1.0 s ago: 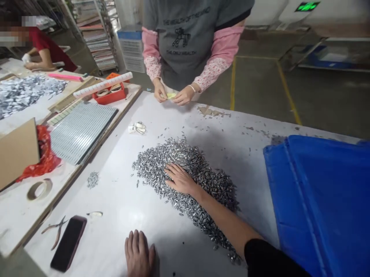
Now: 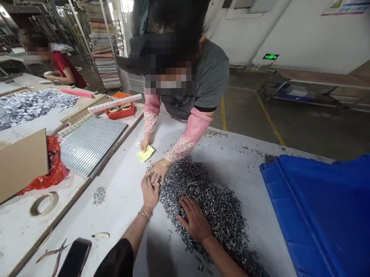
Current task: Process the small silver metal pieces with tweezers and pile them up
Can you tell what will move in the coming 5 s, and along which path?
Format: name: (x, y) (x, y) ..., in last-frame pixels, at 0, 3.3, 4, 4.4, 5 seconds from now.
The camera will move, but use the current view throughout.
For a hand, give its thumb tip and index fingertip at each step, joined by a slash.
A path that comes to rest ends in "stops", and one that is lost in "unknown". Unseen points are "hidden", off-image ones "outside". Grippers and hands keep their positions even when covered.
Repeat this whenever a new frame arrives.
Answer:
small metal pliers with brown handles: (58, 252) (60, 249) outside (129, 249) (129, 247)
left hand: (156, 185)/(151, 176) (59, 268)/(57, 272) outside (84, 210)/(90, 207) (95, 199)/(95, 199)

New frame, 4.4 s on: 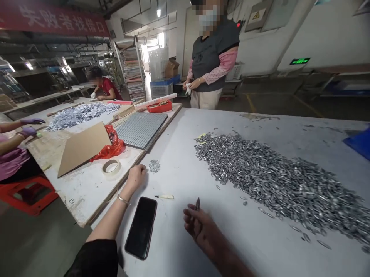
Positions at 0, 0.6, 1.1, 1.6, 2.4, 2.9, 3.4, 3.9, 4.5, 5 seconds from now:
small metal pliers with brown handles: (197, 209) (197, 206) (202, 238) outside outside outside outside outside outside outside
small silver metal piece: hidden hidden (179, 224) outside (189, 276) (196, 270) (193, 264) outside (197, 270) (199, 270)
left hand: (143, 171)/(147, 170) (149, 166)/(149, 167) (181, 224)/(175, 221) outside/(191, 274) outside/(188, 271) (198, 272)/(192, 271) (196, 266)/(187, 260) outside/(193, 276) outside outside
right hand: (188, 209)/(191, 209) (192, 210)/(189, 206) (197, 250)/(188, 236) outside outside outside outside outside outside outside

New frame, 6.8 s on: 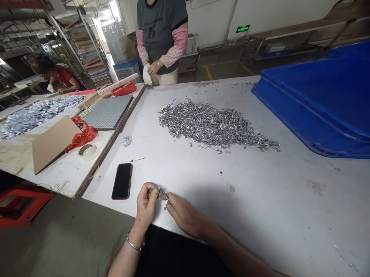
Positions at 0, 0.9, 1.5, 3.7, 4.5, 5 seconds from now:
small metal pliers with brown handles: (165, 195) (167, 199) (167, 202) (174, 188) (169, 198) (168, 197)
left hand: (157, 188)/(156, 193) (158, 189)/(157, 194) (157, 190)/(161, 200) (125, 146)/(122, 148) (162, 195)/(158, 195) (162, 192)/(159, 194)
right hand: (169, 204)/(168, 208) (167, 205)/(167, 210) (163, 209)/(167, 217) (170, 189)/(167, 191) (174, 208)/(166, 198) (172, 207)/(169, 207)

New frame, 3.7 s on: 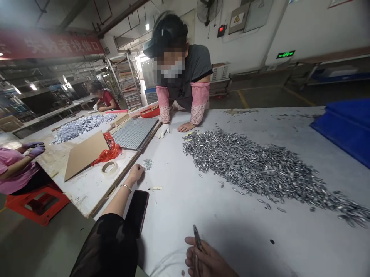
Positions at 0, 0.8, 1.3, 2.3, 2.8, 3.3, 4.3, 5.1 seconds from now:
small metal pliers with brown handles: (198, 242) (190, 258) (189, 255) (189, 260) (187, 256) (188, 262) (189, 263) (192, 262)
small silver metal piece: hidden (182, 247) (182, 245) (183, 247) (179, 240) (181, 242) (181, 242) (184, 244)
left hand: (146, 169)/(143, 170) (182, 252)/(176, 248) (183, 248)/(178, 247) (183, 244)/(180, 255) (177, 237)/(174, 251) (179, 240)/(175, 257) (181, 242)/(177, 260) (183, 245)/(182, 264)
right hand: (192, 244)/(187, 242) outside/(186, 255) (194, 274)/(189, 271) outside (192, 272)/outside outside outside (193, 275)/outside

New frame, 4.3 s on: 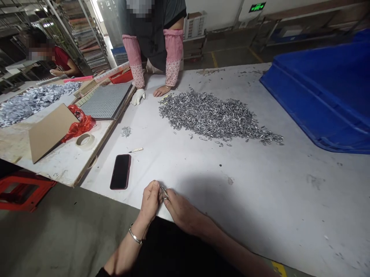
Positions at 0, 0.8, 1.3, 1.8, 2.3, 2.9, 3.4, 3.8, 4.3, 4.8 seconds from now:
small metal pliers with brown handles: (165, 193) (167, 192) (170, 194) (169, 192) (168, 194) (173, 193) (171, 198) stops
small silver metal piece: (159, 182) (161, 183) (164, 184) (163, 181) (162, 184) (162, 184) (163, 184) (164, 187) (165, 189) (166, 193)
left hand: (158, 181)/(156, 194) (160, 183)/(161, 196) (161, 183)/(163, 195) (159, 181)/(162, 193) (161, 183)/(158, 196) (159, 183)/(158, 196) (161, 184)/(159, 197) (165, 184)/(161, 197) (162, 186)/(159, 200) (165, 189)/(161, 202)
right hand: (167, 200)/(167, 205) (168, 199)/(168, 205) (165, 198)/(168, 203) (165, 196)/(167, 204) (172, 205)/(171, 208) (174, 201)/(168, 195) (168, 209)/(167, 210) (170, 205)/(168, 208) (178, 211)/(167, 194) (189, 215)/(173, 196)

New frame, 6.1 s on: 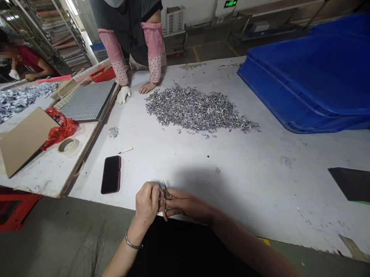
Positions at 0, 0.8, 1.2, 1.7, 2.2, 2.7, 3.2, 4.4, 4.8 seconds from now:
small metal pliers with brown handles: (165, 196) (167, 196) (166, 190) (165, 194) (165, 189) (165, 188) (165, 193) stops
small silver metal piece: (159, 185) (154, 177) (155, 184) (157, 191) (157, 185) (157, 185) (158, 190) (158, 188) (160, 190)
left hand: (155, 186)/(157, 192) (154, 178)/(155, 182) (153, 184)/(154, 193) (157, 191)/(155, 197) (156, 186)/(158, 191) (157, 186)/(158, 191) (158, 189)/(157, 194) (158, 188)/(155, 190) (160, 189)/(157, 193)
right hand: (161, 201)/(159, 206) (166, 205)/(160, 203) (172, 201)/(166, 201) (173, 205)/(165, 203) (172, 200)/(165, 199) (172, 198)/(167, 200) (171, 199)/(172, 205) (168, 199)/(159, 191) (170, 201)/(162, 198)

